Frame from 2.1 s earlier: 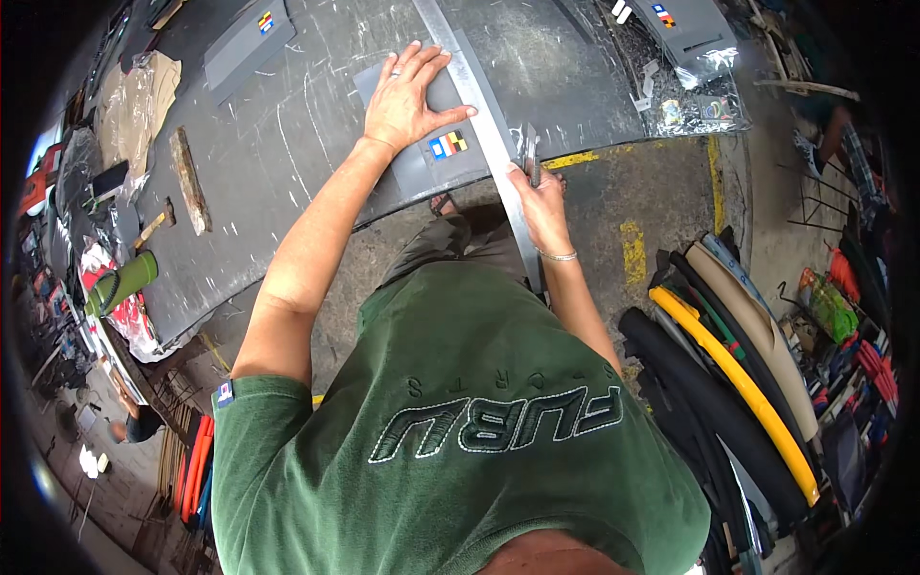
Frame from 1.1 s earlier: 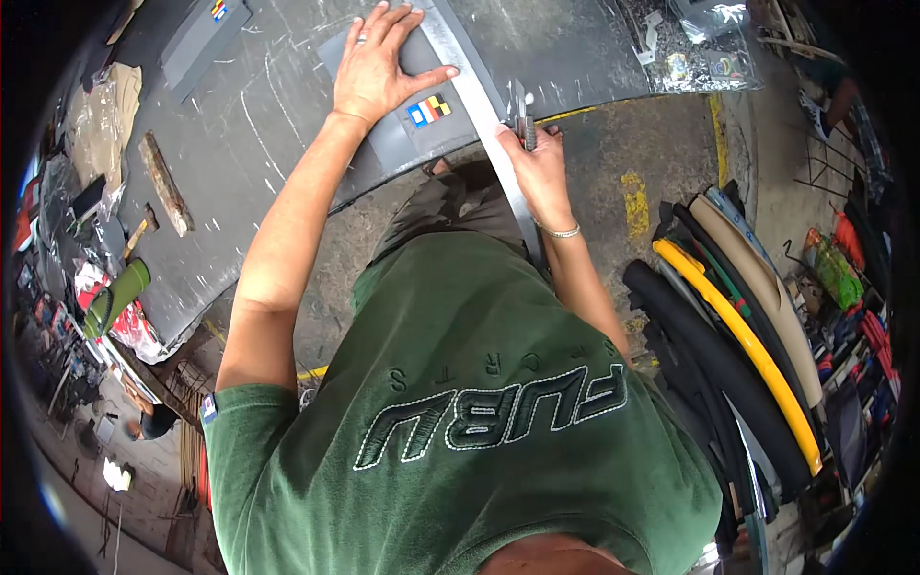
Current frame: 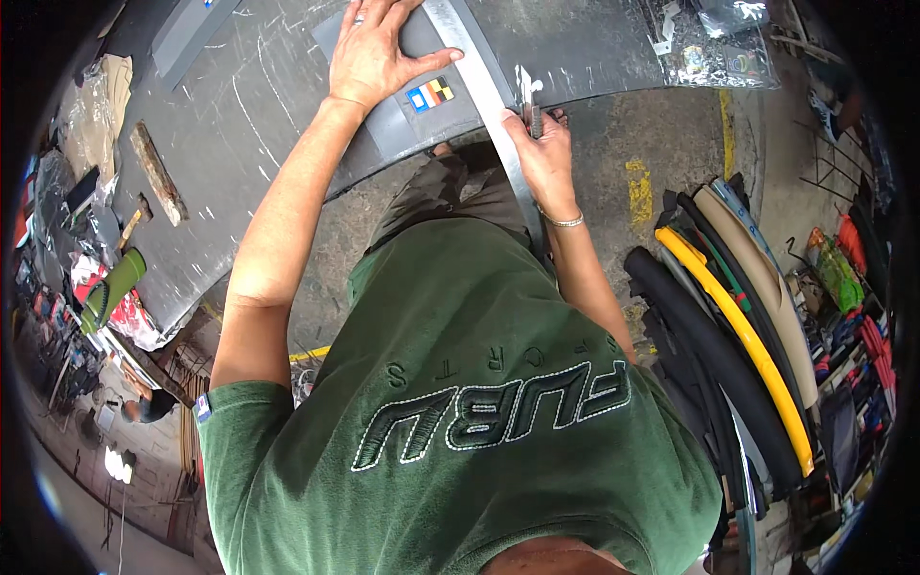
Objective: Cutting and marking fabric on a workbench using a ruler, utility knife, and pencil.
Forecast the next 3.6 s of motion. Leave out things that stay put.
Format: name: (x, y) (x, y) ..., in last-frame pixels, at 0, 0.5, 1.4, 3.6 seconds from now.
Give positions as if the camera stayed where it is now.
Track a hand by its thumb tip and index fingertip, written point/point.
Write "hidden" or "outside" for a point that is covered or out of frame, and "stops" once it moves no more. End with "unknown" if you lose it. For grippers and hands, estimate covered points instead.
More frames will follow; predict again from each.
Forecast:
long metal ruler: (484, 89) (484, 82) (481, 75) (323, 206)
silver utility knife: (533, 112) (536, 108) (533, 109) (431, 115)
gray fabric panel with flag patch: (410, 74) (411, 73) (413, 70) (244, 202)

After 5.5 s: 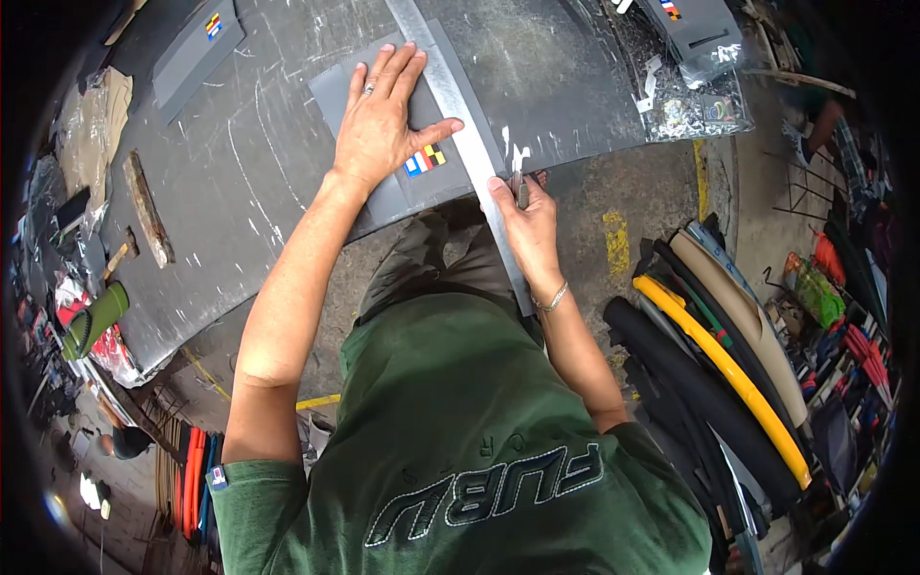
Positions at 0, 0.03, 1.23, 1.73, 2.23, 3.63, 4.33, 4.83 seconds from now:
silver utility knife: (520, 187) (521, 187) (521, 188) (522, 187) (517, 182) (573, 168) (472, 83) (470, 80)
right hand: (497, 182)/(499, 190) (497, 182)/(499, 190) (497, 183)/(500, 191) (498, 182)/(501, 193) (496, 182)/(499, 192) (563, 183)/(583, 143) (481, 96)/(474, 56) (481, 96)/(472, 55)

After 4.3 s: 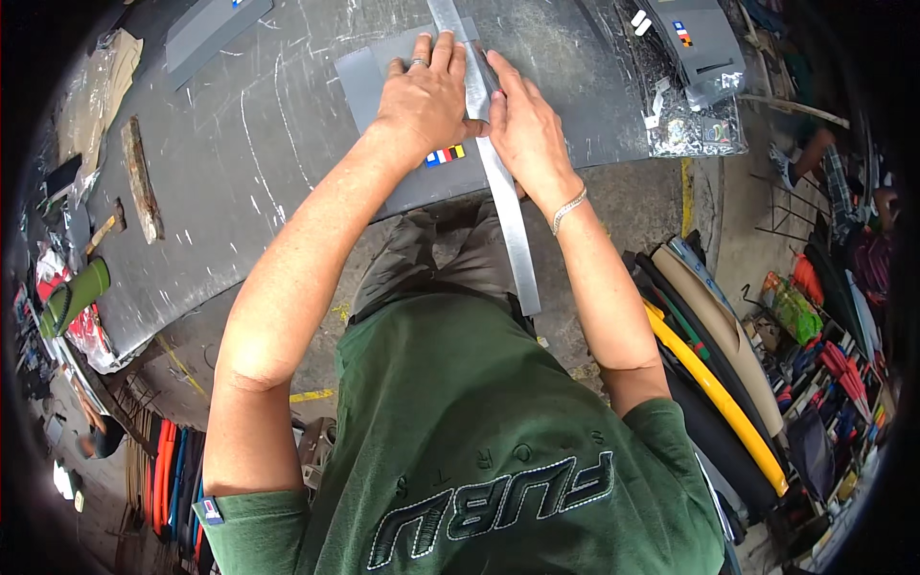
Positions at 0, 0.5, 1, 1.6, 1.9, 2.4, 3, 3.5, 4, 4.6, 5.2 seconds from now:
long metal ruler: (487, 147) (491, 151) (495, 152) (494, 151) (494, 154) (495, 161) (496, 162) (494, 162) (494, 163) (497, 164) (496, 151)
silver utility knife: (492, 83) (490, 80) (491, 86) (514, 151) (518, 169) (619, 178) (524, 117) (505, 118) (504, 120) (504, 125) (509, 96)
left hand: (481, 126)/(461, 44) (483, 124)/(462, 44) (487, 124)/(469, 45) (486, 124)/(464, 48) (500, 120)/(479, 40) (478, 123)/(455, 47) (476, 129)/(450, 46) (477, 127)/(453, 45) (476, 127)/(457, 45) stops
right hand: (503, 96)/(500, 58) (504, 96)/(499, 57) (507, 96)/(499, 58) (530, 176)/(525, 130) (535, 200)/(531, 154) (624, 192)/(629, 160) (568, 7)/(524, 18) (516, 17)/(489, 52) (524, 12)/(486, 39) (509, 23)/(485, 9) outside

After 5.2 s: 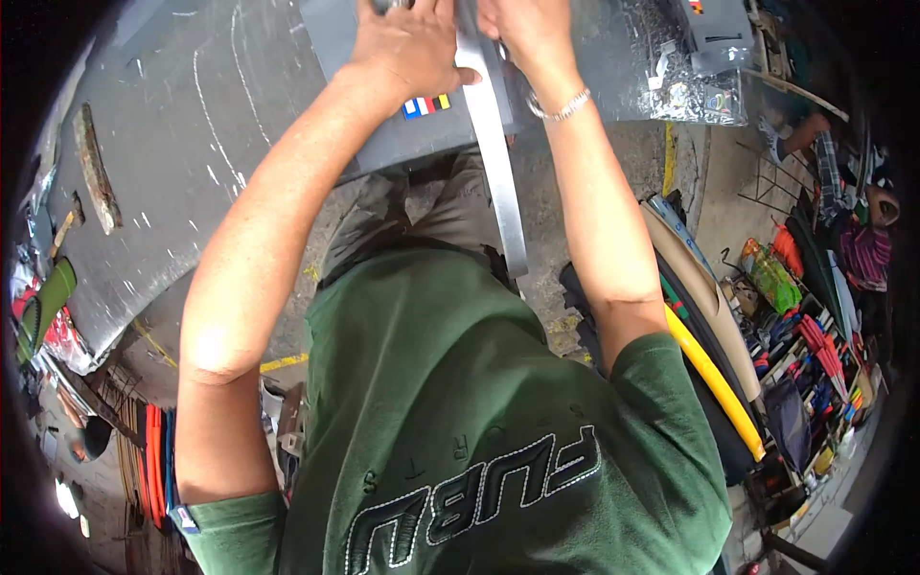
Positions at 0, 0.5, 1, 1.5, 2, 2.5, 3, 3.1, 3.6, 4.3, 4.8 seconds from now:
long metal ruler: (482, 103) (472, 76) (475, 66) (599, 73) (540, 70) (486, 70) (458, 107) (453, 106) (444, 113) (434, 86) (428, 67)
silver utility knife: (503, 43) (847, 155) (529, 168) (622, 197) (569, 196) (535, 193) (532, 177) (525, 166) (508, 168) (590, 130) (590, 44)
gray fabric panel with flag patch: (407, 75) (404, 68) (406, 74) (502, 42) stops
left hand: (465, 75)/outside (468, 71)/outside (414, 24)/outside (369, 91)/(354, 98) (415, 85)/(394, 17) (443, 104)/(402, 37) (443, 86)/(408, 4) (438, 92)/(404, 0) (434, 99)/(398, 5) (439, 112)/(404, 12) (441, 109)/(400, 19)
right hand: outside (819, 140)/(823, 121) (517, 174)/(531, 188) (601, 184)/(596, 191) (550, 175)/(546, 194) (511, 183)/(532, 206) (512, 173)/(516, 170) (504, 172)/(503, 173) (480, 172)/(482, 178) (569, 142)/(592, 126) outside

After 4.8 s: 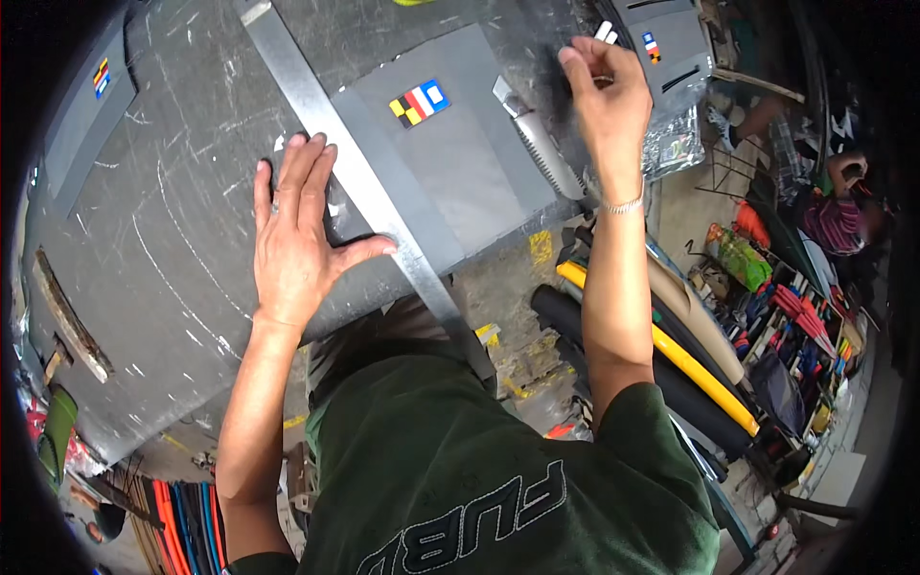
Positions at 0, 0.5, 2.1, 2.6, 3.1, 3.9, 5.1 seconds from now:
long metal ruler: (374, 204) (367, 177) (317, 131) (317, 131) (317, 131) (349, 284) (351, 256)
green pencil: hidden hidden hidden hidden (101, 436) (523, 297) (508, 283)

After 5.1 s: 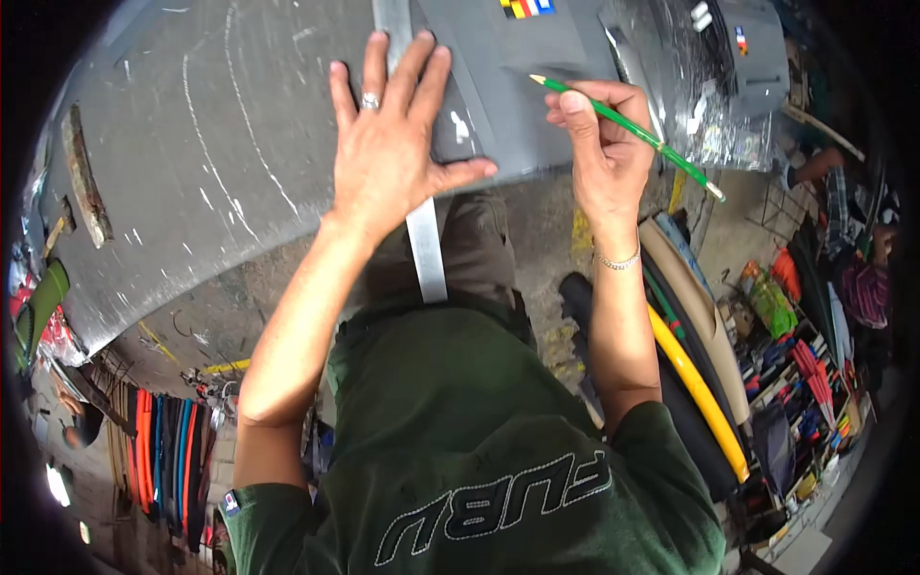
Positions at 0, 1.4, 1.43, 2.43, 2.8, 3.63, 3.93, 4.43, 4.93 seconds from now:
long metal ruler: (410, 144) (408, 102) (406, 96) (465, 116) (483, 131) stops
silver utility knife: (632, 75) (632, 75) (632, 75) (527, 198) (552, 254) (528, 195) (539, 188) (537, 172) (537, 173)
green pencil: (630, 128) outside outside (700, 64) stops
left hand: (492, 164)/(449, 52) (441, 226)/(410, 189) (433, 243)/(403, 218) (448, 52)/outside (445, 58)/outside (454, 79)/outside (451, 91)/outside (448, 88)/outside (452, 99)/outside
right hand: (562, 92)/(574, 87) outside outside/(662, 12) (516, 212)/(539, 214) (527, 253)/(531, 241) (504, 192)/(498, 201) (503, 180)/(506, 197) (501, 169)/(504, 180) (500, 170)/(501, 178)

